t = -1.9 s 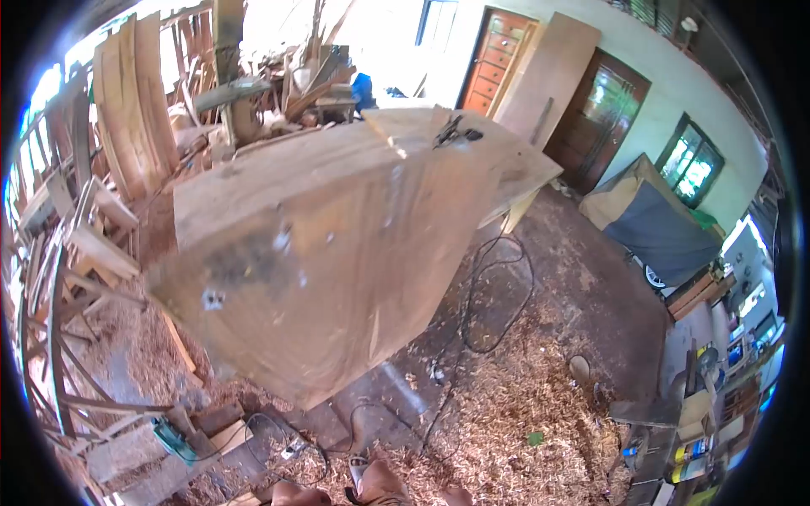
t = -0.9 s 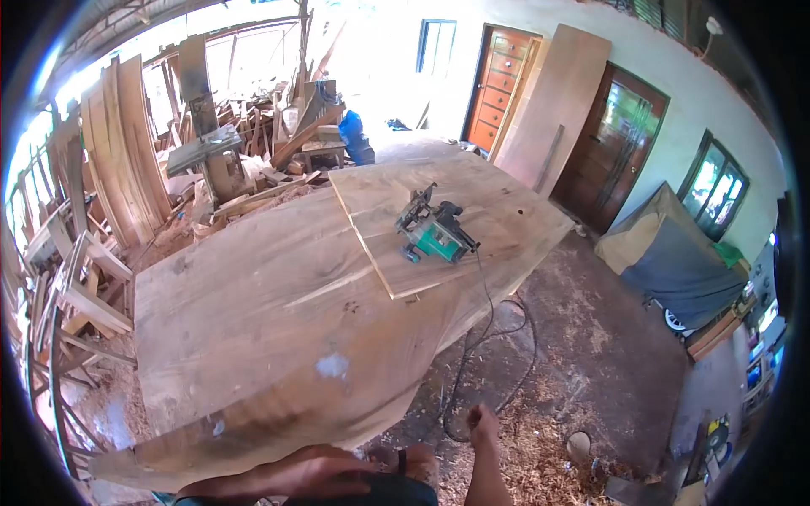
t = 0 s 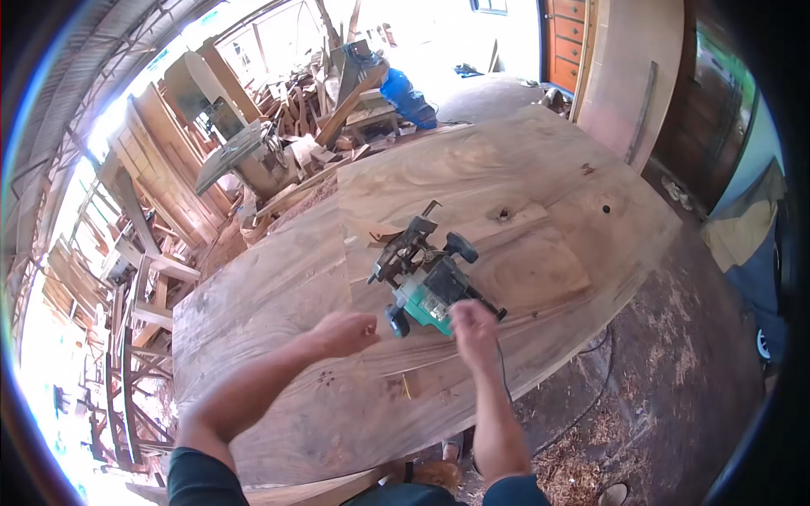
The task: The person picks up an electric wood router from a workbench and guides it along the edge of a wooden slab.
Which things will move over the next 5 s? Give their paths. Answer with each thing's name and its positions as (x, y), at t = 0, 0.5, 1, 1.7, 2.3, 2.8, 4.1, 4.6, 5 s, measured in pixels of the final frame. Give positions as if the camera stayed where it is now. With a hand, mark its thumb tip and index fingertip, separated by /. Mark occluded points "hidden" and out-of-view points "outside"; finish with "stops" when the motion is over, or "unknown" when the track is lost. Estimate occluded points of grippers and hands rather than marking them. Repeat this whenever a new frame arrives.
green electric wood router: (430, 283) (432, 290) (453, 412) hidden hidden outside outside outside outside
left hand: (379, 340)/(369, 332) (409, 323)/(394, 312) (366, 370)/(382, 311) unknown
right hand: (456, 310)/(452, 312) (453, 253)/(457, 241) (532, 453)/(594, 380) unknown

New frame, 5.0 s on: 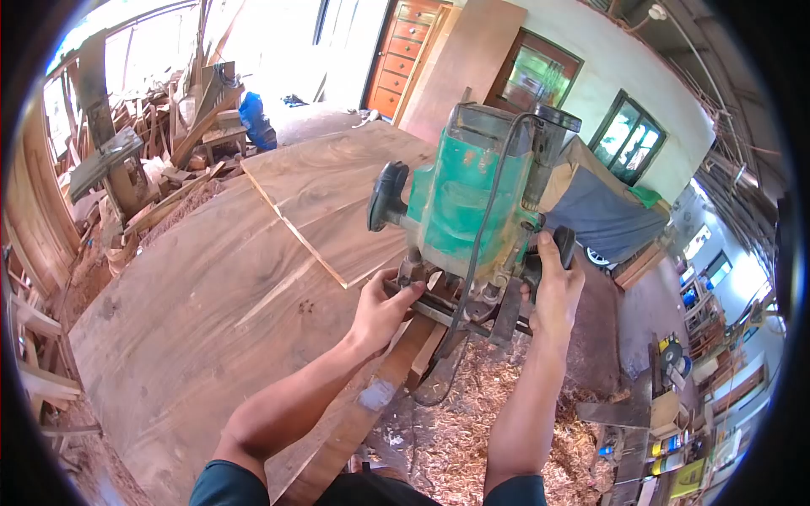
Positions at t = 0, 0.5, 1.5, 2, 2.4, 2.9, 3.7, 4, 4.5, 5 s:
green electric wood router: (473, 211) (491, 220) (484, 232) (484, 232) (479, 231) (476, 235) (471, 239) (468, 241) (474, 238) (473, 244)
left hand: (422, 284)/(410, 272) (424, 195)/(412, 189) (409, 202)/(401, 197) (402, 206)/(393, 205) (398, 205)/(392, 203) (398, 207)/(393, 207) (395, 211)/(389, 211) stops
right hand: (544, 232)/(538, 244) (555, 248)/(547, 254) (578, 264)/(549, 271) (569, 259)/(549, 268) (546, 277)/(555, 267) (545, 285)/(552, 275) (543, 293)/(554, 279) (536, 297)/(548, 283) (537, 293)/(547, 281) (537, 301)/(547, 287)

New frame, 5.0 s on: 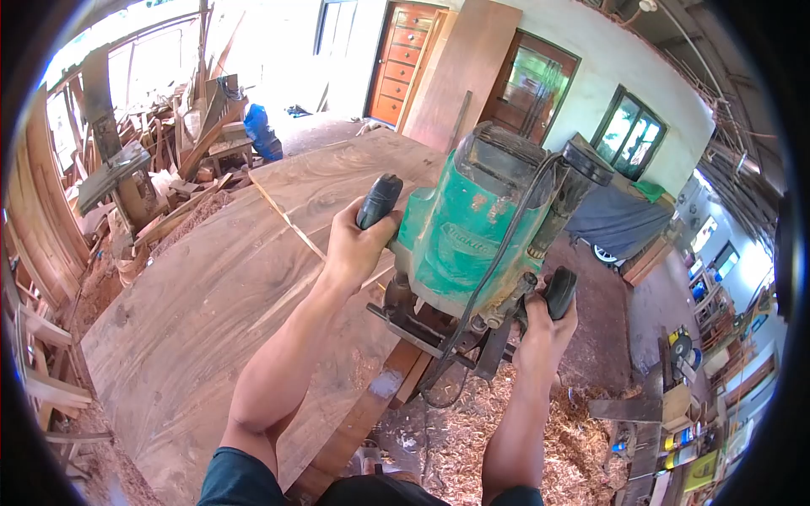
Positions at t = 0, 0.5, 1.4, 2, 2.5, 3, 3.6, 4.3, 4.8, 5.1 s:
green electric wood router: (472, 240) (470, 242) (469, 237) (473, 226) (475, 221) (480, 212) stops
left hand: (398, 215)/(394, 215) (381, 309)/(354, 281) (408, 311)/(395, 291) (417, 300)/(405, 283) (424, 288)/(411, 275) (430, 281)/(418, 274) stops
right hand: (534, 291)/(544, 278) (537, 292)/(547, 279) (534, 287)/(543, 279) (535, 278)/(543, 275) (538, 267)/(543, 268) (540, 257)/(546, 257) unknown

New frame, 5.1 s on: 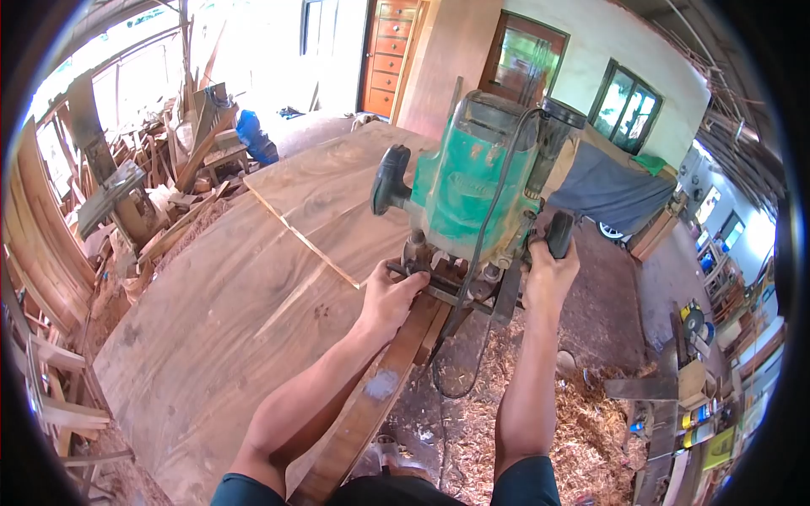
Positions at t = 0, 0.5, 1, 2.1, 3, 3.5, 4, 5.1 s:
green electric wood router: (471, 195) (469, 200) (459, 219) (439, 258) (428, 266) (414, 292) (407, 309) (352, 403)
left hand: (426, 272)/(412, 264) (420, 283)/(408, 273) (405, 309)/(394, 298) (377, 350)/(368, 337) (374, 357)/(364, 341) (360, 380)/(347, 364) (352, 398)/(338, 381) (307, 464)/(297, 436)
right hand: (537, 237)/(543, 235) (538, 246)/(543, 245) (533, 273)/(540, 269) (526, 320)/(534, 311) (522, 332)/(532, 324) (516, 358)/(528, 353) (510, 380)/(521, 368) (468, 487)/(483, 483)

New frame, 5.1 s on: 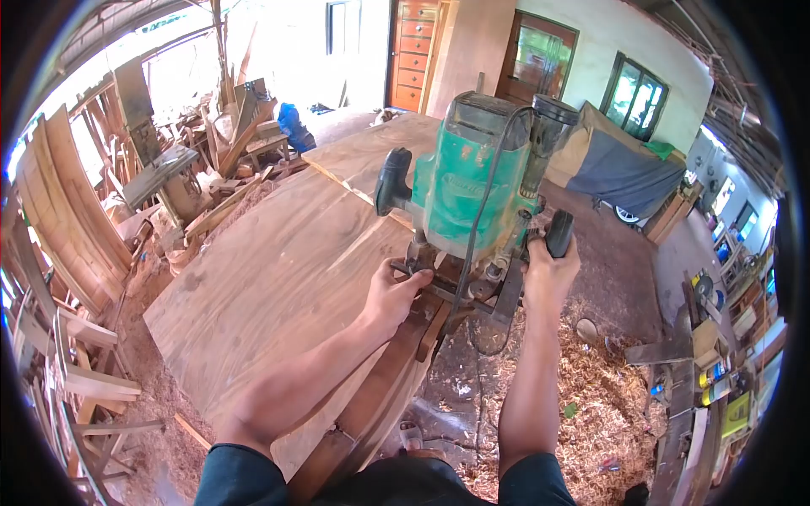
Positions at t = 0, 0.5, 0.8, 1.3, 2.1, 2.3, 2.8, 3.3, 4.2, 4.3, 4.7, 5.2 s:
green electric wood router: (472, 192) (460, 206) (457, 213) (443, 232) (448, 239) (417, 269) (455, 235) (447, 255) (444, 250) (444, 251) (424, 277) (405, 300)
left hand: (429, 271)/(414, 264) (413, 292)/(400, 285) (409, 300)/(395, 292) (395, 321)/(381, 310) (386, 338)/(365, 316) (372, 367)/(358, 336) (334, 353)/(330, 333) (374, 334)/(372, 313) (388, 330)/(381, 301) (385, 331)/(380, 304) (365, 358)/(360, 326) (349, 381)/(348, 347)
right hand: (538, 236)/(544, 236) (531, 257)/(540, 256) (531, 265)/(538, 265) (524, 291)/(534, 286) (531, 267)/(537, 262) (512, 293)/(516, 285) (535, 267)/(535, 274) (520, 304)/(535, 289) (521, 305)/(531, 300) (523, 301)/(534, 297) (508, 337)/(516, 333) (492, 379)/(503, 373)

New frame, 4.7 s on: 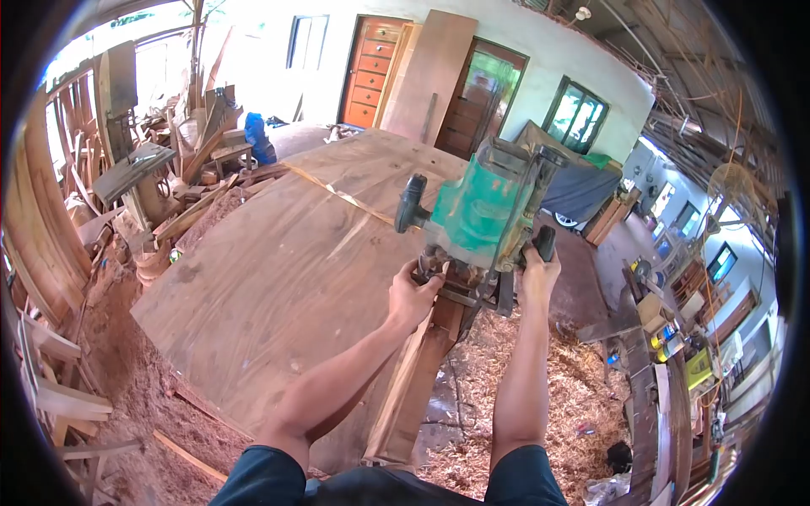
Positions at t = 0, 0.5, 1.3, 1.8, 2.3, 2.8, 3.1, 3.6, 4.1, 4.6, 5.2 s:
green electric wood router: (478, 218) (476, 226) (478, 213) (481, 192) (481, 196) (476, 227) (473, 245) (471, 261) (469, 279) (468, 296) (452, 309)
left hand: (439, 278)/(423, 264) (435, 292)/(418, 278) (443, 272)/(427, 260) (450, 244)/(435, 236) (448, 251)/(434, 242) (432, 293)/(417, 278) (427, 315)/(412, 298) (421, 337)/(403, 316) (415, 354)/(398, 330) (408, 376)/(391, 349) (405, 380)/(383, 352)
right hand: (529, 244)/(531, 243) (531, 259)/(534, 257) (531, 244)/(534, 242) (526, 219)/(530, 219) (527, 223)/(530, 223) (533, 260)/(534, 258) (534, 282)/(537, 280) (534, 301)/(538, 298) (535, 322)/(539, 318) (534, 342)/(538, 334) (542, 332)/(572, 310)

